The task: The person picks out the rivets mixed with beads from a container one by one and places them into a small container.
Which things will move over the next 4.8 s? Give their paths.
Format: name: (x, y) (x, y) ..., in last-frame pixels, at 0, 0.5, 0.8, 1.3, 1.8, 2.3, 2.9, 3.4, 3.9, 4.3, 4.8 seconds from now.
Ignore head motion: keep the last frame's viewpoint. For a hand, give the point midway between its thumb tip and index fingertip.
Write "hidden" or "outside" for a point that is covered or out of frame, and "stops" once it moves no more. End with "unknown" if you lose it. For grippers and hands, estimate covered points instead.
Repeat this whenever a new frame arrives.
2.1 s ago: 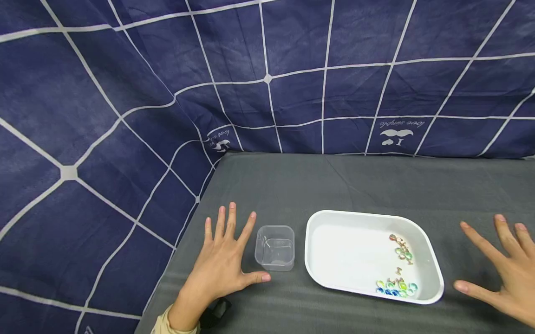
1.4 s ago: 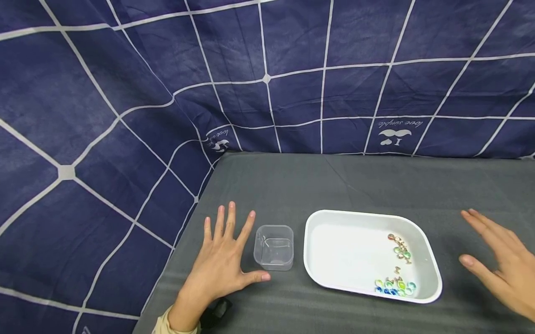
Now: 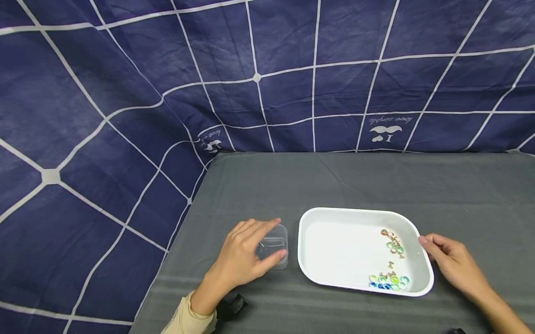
left hand: (281, 238) (288, 237) (298, 239) (312, 245) (332, 250) (349, 253) (360, 252) (367, 254) (379, 259) (383, 265) (389, 264)

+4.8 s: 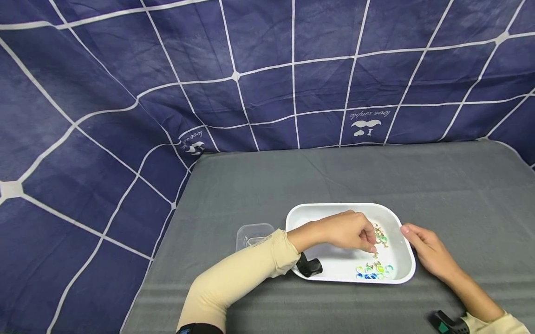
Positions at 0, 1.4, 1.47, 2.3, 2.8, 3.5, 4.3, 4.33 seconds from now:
small gold metal rivet: (368, 266) hidden hidden hidden hidden (367, 261) (366, 255) (366, 255)
left hand: (374, 254) (369, 268) (369, 269) (365, 275) (365, 273) (366, 265) (366, 257) (365, 257)

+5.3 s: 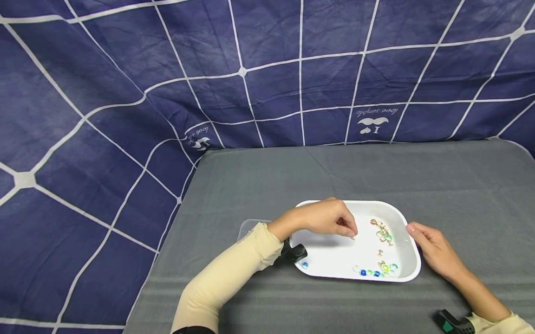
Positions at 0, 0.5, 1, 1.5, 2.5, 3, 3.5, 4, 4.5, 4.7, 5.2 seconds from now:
small gold metal rivet: (354, 239) (341, 231) (328, 224) (314, 222) (279, 219) (269, 221) (248, 249) stops
left hand: (354, 240) (341, 231) (328, 225) (313, 222) (277, 219) (266, 221) (260, 224) (269, 223) (287, 226) (293, 227) (306, 228)

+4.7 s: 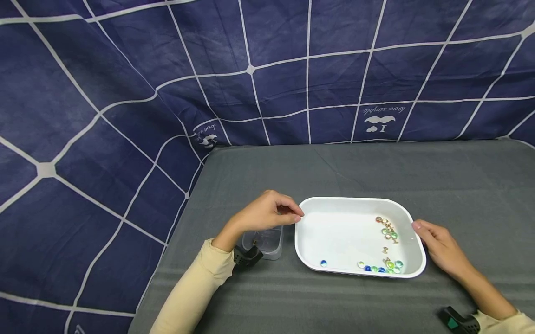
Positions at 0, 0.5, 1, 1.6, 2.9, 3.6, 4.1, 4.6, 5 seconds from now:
left hand: (298, 221) (311, 223) (325, 225) (341, 232) (375, 249) (382, 251) (389, 253) (398, 252) (397, 251)

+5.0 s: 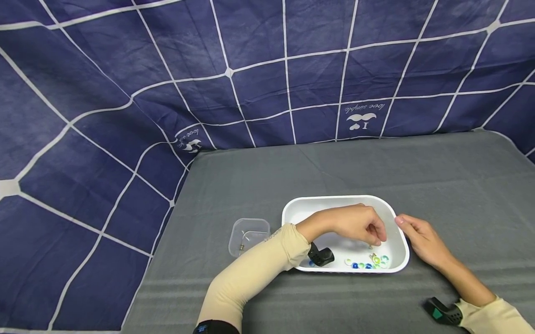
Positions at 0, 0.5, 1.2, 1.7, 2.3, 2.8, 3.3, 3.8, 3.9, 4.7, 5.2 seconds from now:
small gold metal rivet: (373, 256) (373, 256) (373, 256) hidden hidden hidden (373, 256) (371, 256) (371, 256) (372, 249) (363, 246)
left hand: (382, 247) (379, 252) (374, 257) (375, 259) (370, 259) (369, 259) (369, 258) (367, 255) (366, 254) (368, 253) (363, 250)
right hand: (397, 226) (397, 227) (397, 227) (398, 228) (398, 228) (398, 228) (398, 228) (395, 217) stops

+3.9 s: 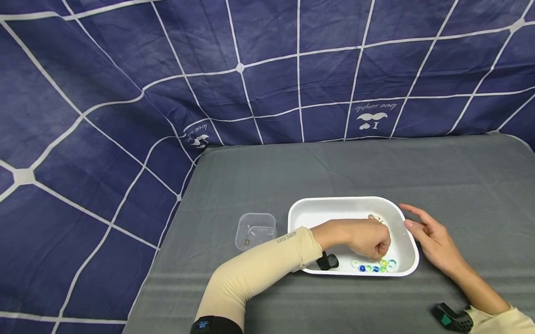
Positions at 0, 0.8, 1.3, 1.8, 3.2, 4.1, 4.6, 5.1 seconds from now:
small gold metal rivet: (380, 258) (380, 251) (372, 247) (367, 243) (312, 225) (283, 222) (275, 222) (263, 227)
left hand: (374, 255) (376, 255) (371, 252) (366, 249) (309, 230) (281, 228) (272, 229) (262, 232)

